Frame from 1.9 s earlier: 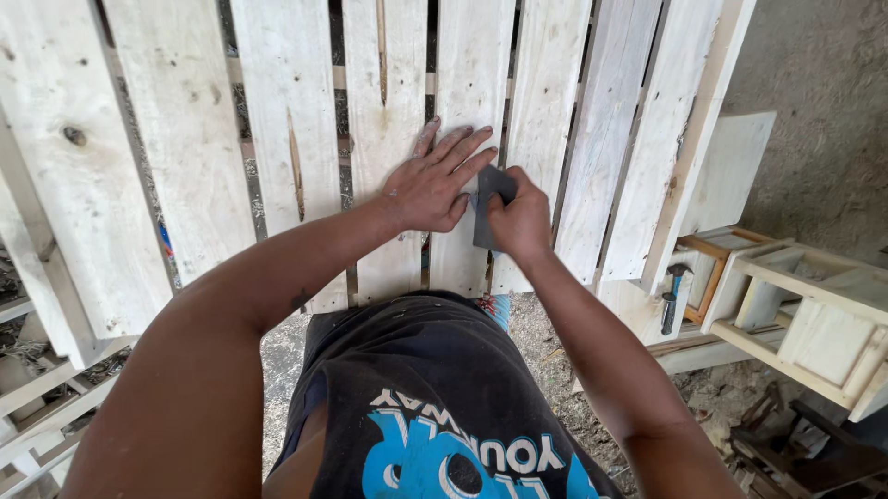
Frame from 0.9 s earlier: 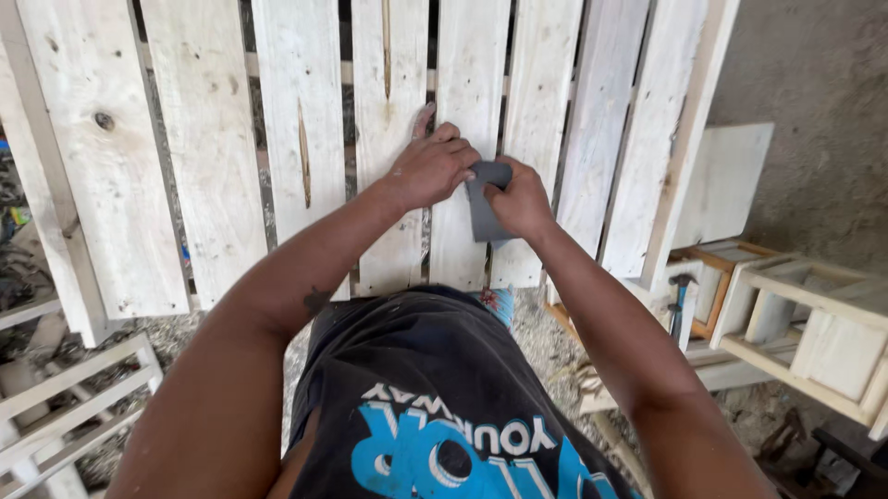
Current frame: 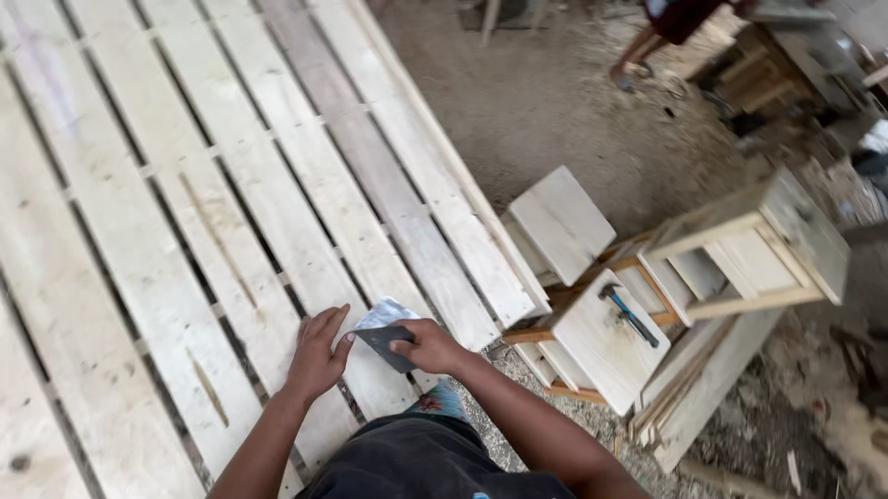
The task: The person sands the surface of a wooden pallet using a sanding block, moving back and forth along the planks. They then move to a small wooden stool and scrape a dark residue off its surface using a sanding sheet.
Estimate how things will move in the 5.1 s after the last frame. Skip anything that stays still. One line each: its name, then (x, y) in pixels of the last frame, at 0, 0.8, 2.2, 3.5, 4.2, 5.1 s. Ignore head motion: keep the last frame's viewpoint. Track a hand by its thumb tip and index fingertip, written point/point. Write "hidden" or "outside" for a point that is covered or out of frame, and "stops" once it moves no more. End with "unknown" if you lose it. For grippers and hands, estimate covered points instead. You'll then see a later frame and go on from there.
large dark metal scraper sheet: (388, 345) outside outside (852, 345) (745, 172) (693, 102)
small blue-grey metal scraper sheet: (384, 316) hidden (725, 452) (821, 351) (793, 139) (673, 90)
left hand: (357, 342)/(351, 310) (447, 336)/(462, 285) (729, 427)/(718, 412) (824, 348)/(821, 351) (789, 129)/(794, 149) (685, 65)/(681, 79)
right hand: (398, 352)/(392, 338) outside/(595, 497) outside (861, 353)/(879, 350) (736, 180)/(760, 159) (683, 105)/(697, 87)

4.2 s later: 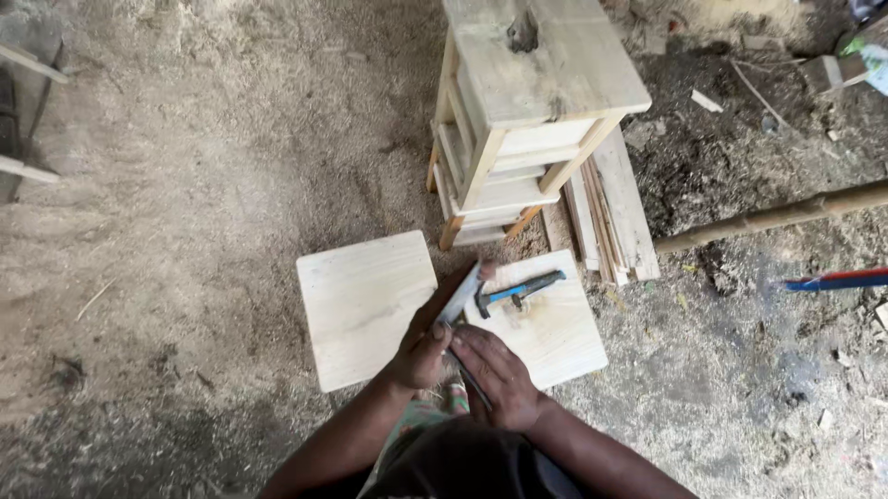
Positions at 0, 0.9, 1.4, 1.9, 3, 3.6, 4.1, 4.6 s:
large dark metal scraper sheet: (469, 374) (292, 461) outside (21, 329) hidden hidden hidden (568, 51)
small blue-grey metal scraper sheet: (459, 297) (251, 388) (34, 399) outside (167, 115) hidden hidden outside
left hand: (441, 327)/(474, 262) (200, 374)/(232, 323) outside/(8, 349) outside (184, 99)/(184, 97) (284, 42)/(280, 47) (345, 37)/(328, 42) outside
right hand: (470, 371)/(461, 339) (290, 462)/(261, 449) outside outside/(30, 299) outside outside outside (553, 53)/(559, 56)

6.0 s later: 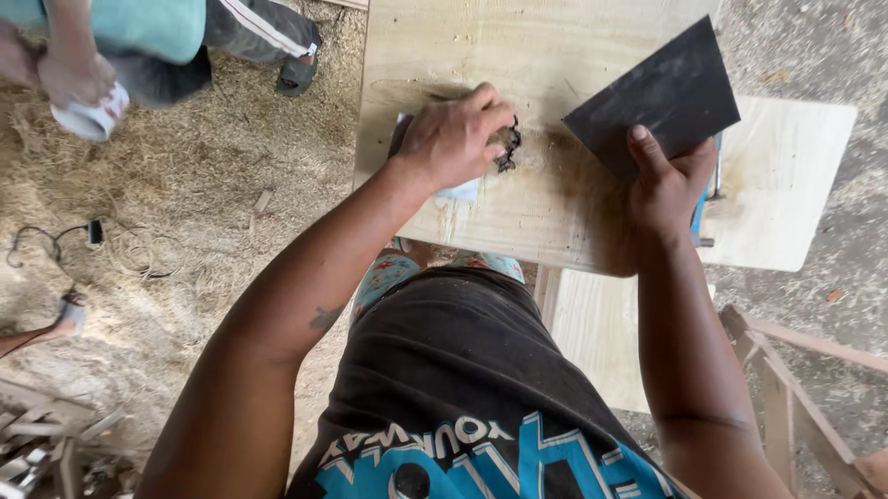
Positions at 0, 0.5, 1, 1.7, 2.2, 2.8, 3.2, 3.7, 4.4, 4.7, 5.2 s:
large dark metal scraper sheet: (655, 103) (588, 109) (548, 118) (565, 156) (543, 135) (557, 125) (493, 196) (480, 206) (498, 102) (497, 96) (519, 83)
small blue-grey metal scraper sheet: (433, 158) (440, 175) (362, 201) (361, 206) (410, 205) (410, 201) (415, 204) (392, 192) (438, 193) (436, 186) (434, 185)
left hand: (499, 148)/(507, 122) (483, 135)/(485, 128) (389, 157)/(374, 120) (386, 158)/(371, 124) (457, 169)/(457, 132) (468, 172)/(461, 126) (481, 177)/(450, 160) (473, 157)/(452, 151) (489, 135)/(477, 140) stops
right hand: (637, 130)/(661, 108) (574, 144)/(577, 131) (542, 153)/(552, 125) (561, 162)/(573, 150) (535, 167)/(548, 158) (543, 151)/(540, 145) (495, 205)/(485, 188) (492, 195)/(480, 168) (502, 129)/(502, 125) (502, 122)/(503, 120) (509, 123)/(507, 115)

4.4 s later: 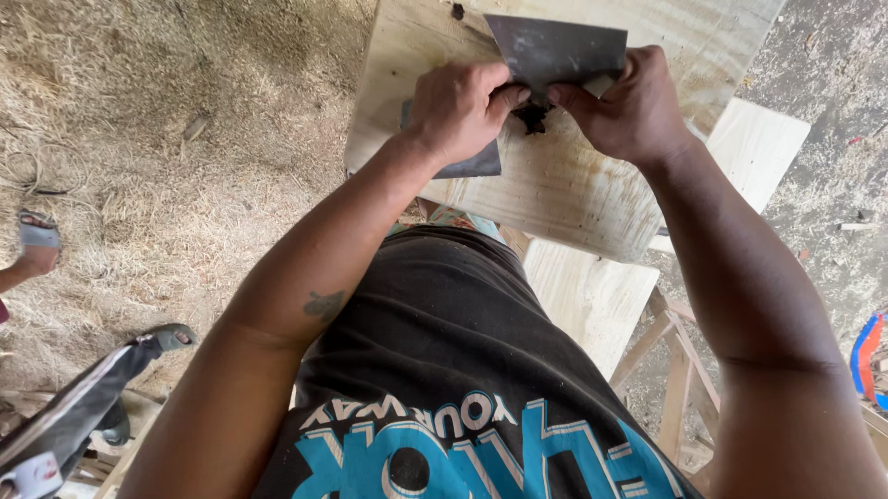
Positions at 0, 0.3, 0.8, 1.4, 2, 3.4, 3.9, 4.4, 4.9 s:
large dark metal scraper sheet: (555, 53) (553, 45) (582, 35) outside outside outside outside outside outside
small blue-grey metal scraper sheet: (455, 147) (451, 139) (453, 137) (399, 134) (405, 133) (429, 113) (432, 198) (397, 107) (420, 93)
left hand: (528, 90)/(510, 93) (524, 88)/(500, 93) (529, 94)/(506, 88) (460, 80)/(447, 6) (456, 79)/(451, 10) (485, 46)/(480, 24) (526, 203)/(492, 203) (447, 29)/outside (470, 7)/(458, 24)
right hand: (551, 87)/(552, 81) (552, 78)/(554, 75) (559, 80)/(559, 70) (557, 21)/outside (548, 30)/(546, 11) outside outside outside outside

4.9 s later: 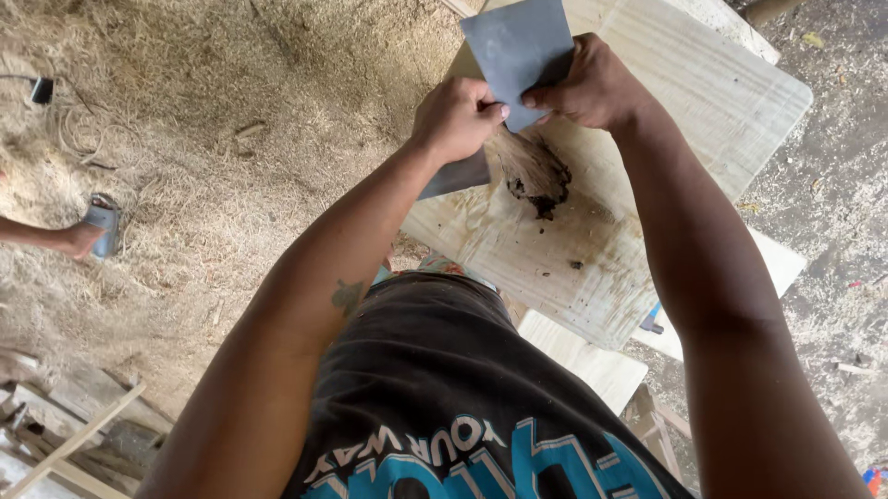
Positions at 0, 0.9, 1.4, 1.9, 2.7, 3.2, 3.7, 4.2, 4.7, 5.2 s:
large dark metal scraper sheet: (520, 58) (553, 65) (553, 90) (587, 97) (522, 224) (526, 219) (519, 208) (625, 87) (624, 154) (648, 155)
small blue-grey metal scraper sheet: (452, 169) (463, 156) (462, 165) (481, 182) (443, 148) (448, 134) (442, 133) (498, 173) (468, 169) (469, 171)
left hand: (507, 113)/(495, 123) (533, 120)/(524, 120) (531, 129)/(521, 131) (552, 148)/(533, 142) (526, 190)/(543, 180) (527, 184)/(544, 173) (525, 171)/(535, 165) (562, 121)/(559, 122) (542, 174)/(557, 156) (542, 177)/(553, 172)
right hand: (528, 110)/(530, 95) (560, 113)/(565, 104) (560, 128)/(563, 110) (574, 146)/(575, 137) (545, 239)/(550, 202) (543, 225)/(556, 186) (540, 206)/(542, 172) (632, 110)/(631, 96) (589, 174)/(594, 171) (604, 167)/(600, 167)

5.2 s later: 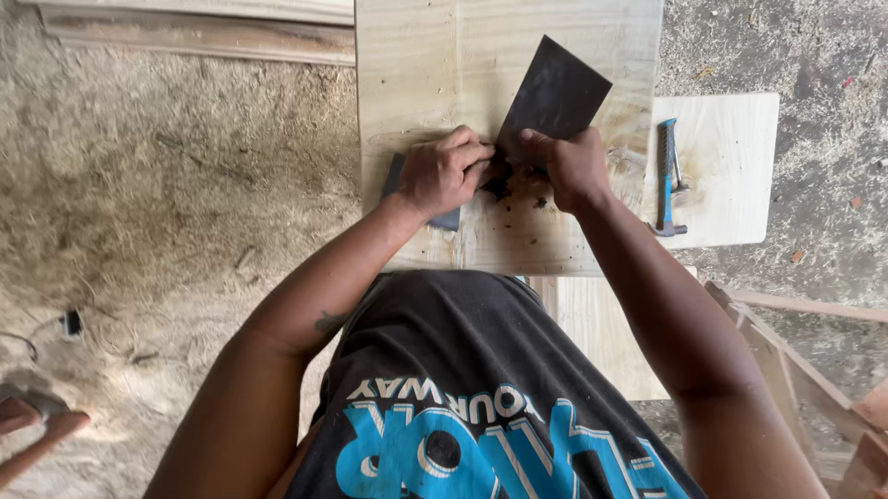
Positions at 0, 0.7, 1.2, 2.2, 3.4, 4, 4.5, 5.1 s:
large dark metal scraper sheet: (554, 100) (558, 123) (572, 116) (553, 127) (479, 166) (541, 111) (531, 104) (550, 103)
small blue-grey metal scraper sheet: (422, 194) (429, 190) (445, 161) (407, 173) (407, 179) (410, 176) (425, 171) (431, 167)
left hand: (483, 165)/(489, 156) (490, 156)/(497, 125) (503, 120)/(504, 107) (473, 163)/(505, 144) (477, 158)/(486, 157) (488, 133)/(489, 126) (498, 137)/(505, 128) (494, 136)/(503, 124)
right hand: (525, 130)/(523, 130) (532, 148)/(530, 148) (541, 153)/(545, 161) (526, 152)/(535, 152) (509, 160)/(506, 171) (526, 140)/(533, 133) (522, 139)/(525, 131) (533, 140)/(535, 123)

